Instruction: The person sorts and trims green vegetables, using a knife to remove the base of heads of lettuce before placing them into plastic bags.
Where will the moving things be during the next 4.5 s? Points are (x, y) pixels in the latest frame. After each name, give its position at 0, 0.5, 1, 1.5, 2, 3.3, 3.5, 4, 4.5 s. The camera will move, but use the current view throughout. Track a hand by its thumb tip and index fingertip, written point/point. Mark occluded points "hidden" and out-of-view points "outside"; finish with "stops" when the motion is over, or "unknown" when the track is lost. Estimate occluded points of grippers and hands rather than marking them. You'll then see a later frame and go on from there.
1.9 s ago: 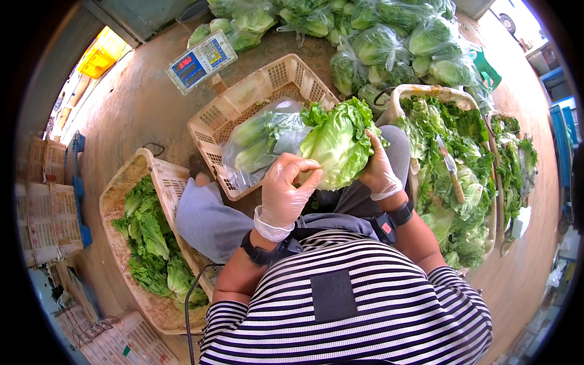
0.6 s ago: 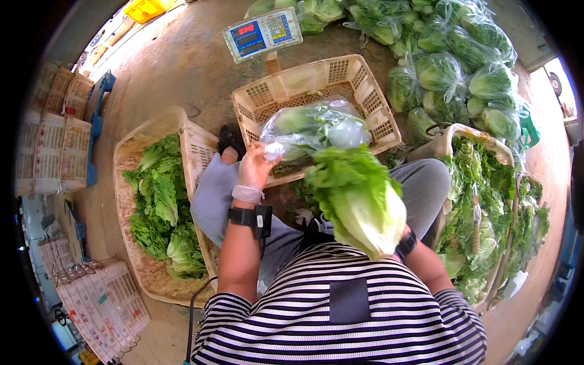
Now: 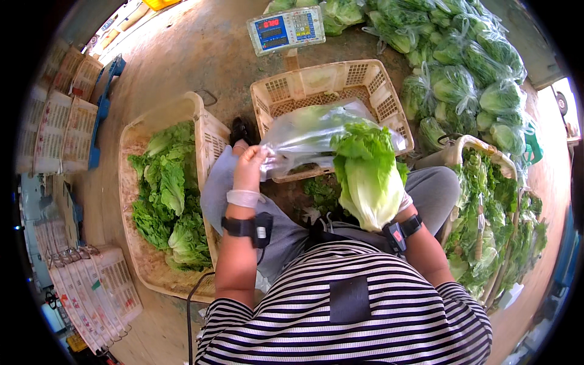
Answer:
trimmed lettuce head: (369, 178) (330, 157) (335, 154) (322, 137) (330, 133) hidden hidden hidden hidden
clear plastic bag of lettuce: (315, 137) (334, 125) (330, 118) (325, 117) (337, 123) (345, 111) (347, 106) (340, 121) (344, 120)
left hand: (262, 148)/(268, 150) (254, 141)/(282, 139) (277, 139)/(284, 122) (280, 157)/(291, 133) (290, 171)/(298, 165) (312, 121)/(310, 124) (318, 123)/(321, 120) (291, 111)/(288, 119) (332, 132)/(330, 143)
right hand: (393, 164)/(365, 162) (341, 129)/(326, 140) (362, 130)/(354, 133) (329, 126)/(336, 127) (397, 131)/(387, 133) (331, 148)/(324, 142) (315, 126)/(314, 113) (339, 145)/(344, 159) (381, 105)/(379, 101)

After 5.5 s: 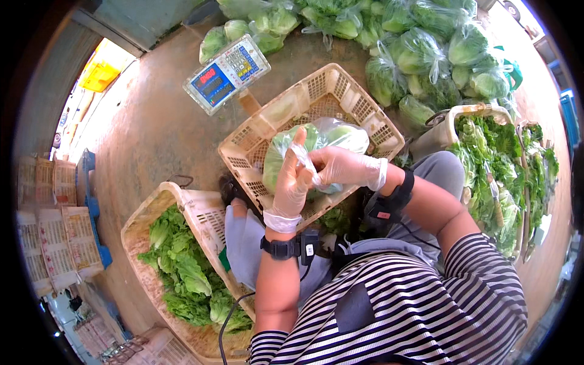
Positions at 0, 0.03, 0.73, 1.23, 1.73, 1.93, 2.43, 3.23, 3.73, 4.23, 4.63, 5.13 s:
clear plastic bag of lettuce: (316, 149) (314, 151) (312, 160) (306, 160) (313, 162) (308, 136) outside (485, 14) hidden hidden hidden hidden
empty clear plastic bag: hidden hidden hidden hidden hidden hidden hidden hidden hidden (301, 302) (301, 295) (291, 317)
left hand: (309, 163)/(299, 131) (307, 160)/(298, 132) (340, 192)/(329, 194) (344, 211)/(328, 207) (286, 163)/(277, 156) (239, 154)/(237, 145) (259, 147)/(261, 145) (295, 222)/(283, 219) (307, 300)/(287, 292) (309, 311)/(300, 310) (315, 304)/(302, 299) (284, 327)/(295, 330)
right hand: (307, 179)/(304, 171) (307, 180)/(305, 171) (324, 112)/(324, 106) (314, 114)/(316, 103) (325, 122)/(324, 147) (333, 65)/(320, 105) outside (356, 210)/(354, 204) (368, 208)/(365, 202) (370, 204)/(366, 199) (371, 200)/(367, 196) (367, 203)/(363, 201)

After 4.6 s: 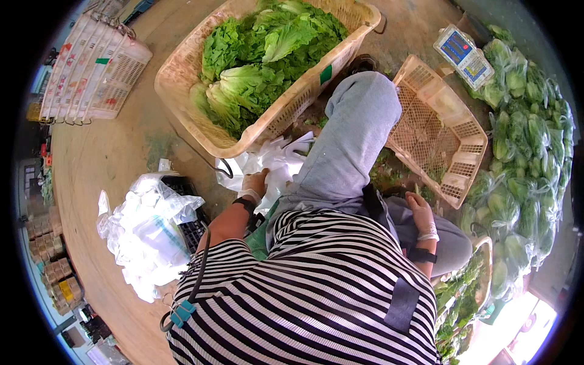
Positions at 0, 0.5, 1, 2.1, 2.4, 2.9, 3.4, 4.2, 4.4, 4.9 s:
empty clear plastic bag: (272, 167) (281, 154) (295, 165) (441, 145) (436, 157) (416, 142) (412, 153) (396, 145) (406, 142) (428, 173)
left hand: (268, 185)/(269, 170) (269, 149)/(267, 163) (385, 222)/(371, 226) (374, 149)/(375, 147) (429, 155)/(425, 159) (402, 130)/(399, 139) (400, 119)/(399, 130) (386, 125)/(385, 111) (408, 158)/(407, 130) (394, 111)/(388, 131)
right hand: (410, 198)/(409, 195) (409, 195)/(406, 192) (362, 178)/(354, 191) (476, 193)/(476, 192) (411, 194)/(419, 184) (429, 178)/(420, 176) (428, 178)/(419, 181) (421, 172)/(415, 179) (417, 171)/(417, 174) (456, 199)/(454, 198)

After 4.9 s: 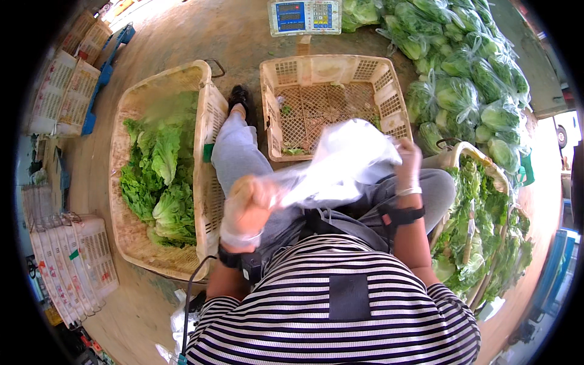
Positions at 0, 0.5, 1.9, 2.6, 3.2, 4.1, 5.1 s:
empty clear plastic bag: (342, 164) (327, 160) (339, 152) (348, 131) (343, 113) (343, 104) (338, 104)
left hand: (247, 178)/(260, 194) (221, 157)/(227, 153) (300, 169)/(300, 167) (273, 110)/(272, 114) (303, 104)/(294, 121) (291, 94)/(294, 113) (177, 163)/(175, 159)
right hand: (397, 145)/(393, 146) (451, 164)/(438, 153) (396, 154)/(396, 150) (431, 138)/(433, 143) (339, 80)/(334, 82) (316, 143)/(318, 143) (359, 131)/(355, 126)

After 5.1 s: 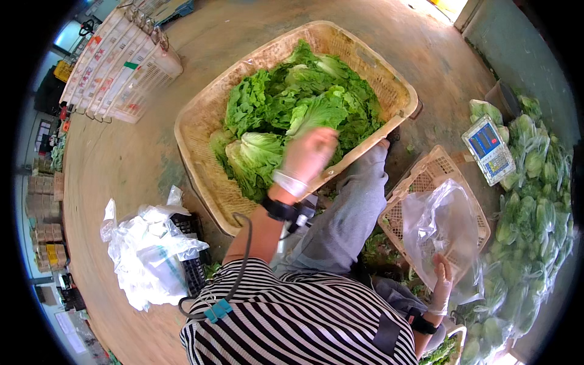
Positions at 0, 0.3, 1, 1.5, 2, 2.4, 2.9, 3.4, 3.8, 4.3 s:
lettuce head with brown stem: (255, 160) (255, 156) (269, 163) (432, 227) (419, 333) (405, 345) (401, 347) (400, 359) (408, 337) (402, 325)
left hand: (326, 141)/(325, 135) (244, 132)/(232, 138) (273, 156)/(255, 139) (391, 258)/(421, 227) (427, 364)/(470, 337) (409, 356)/(439, 342) (398, 364)/(429, 352) (438, 340)/(439, 322) (419, 301)/(418, 302) (410, 310)/(417, 304)
right hand: (439, 264)/(438, 256) (429, 266)/(430, 257) (419, 277)/(421, 268) (397, 303)/(451, 298) (419, 357)/(441, 349) outside/(429, 364) outside outside outside outside

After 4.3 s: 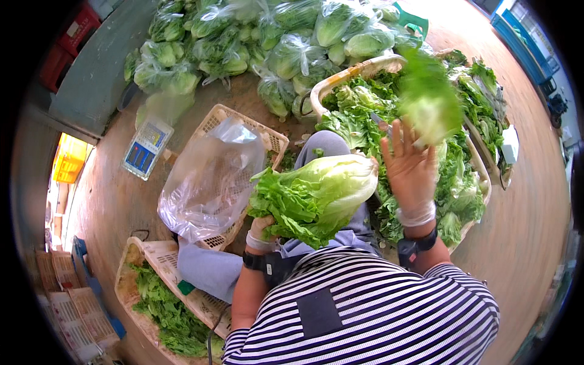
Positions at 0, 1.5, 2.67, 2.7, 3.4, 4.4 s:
lettuce head with brown stem: (315, 196) (327, 200) (372, 211) (373, 211) (370, 211) (367, 212)
knife with wooden handle: (381, 124) (441, 123) (390, 186) (388, 187) (386, 193) (387, 179)
loose outer lettuce leaf: (429, 96) (432, 155) stops
left hand: (273, 218)/(281, 193) (315, 189)/(325, 157) (377, 204)/(379, 177) (377, 207)/(379, 178) (380, 201)/(378, 173) (369, 212)/(371, 178)
right hand: (437, 143)/(412, 120) (435, 135)/(433, 132) (404, 196)/(403, 181) (407, 195)/(406, 182) (398, 198)/(397, 184) (401, 187)/(401, 175)

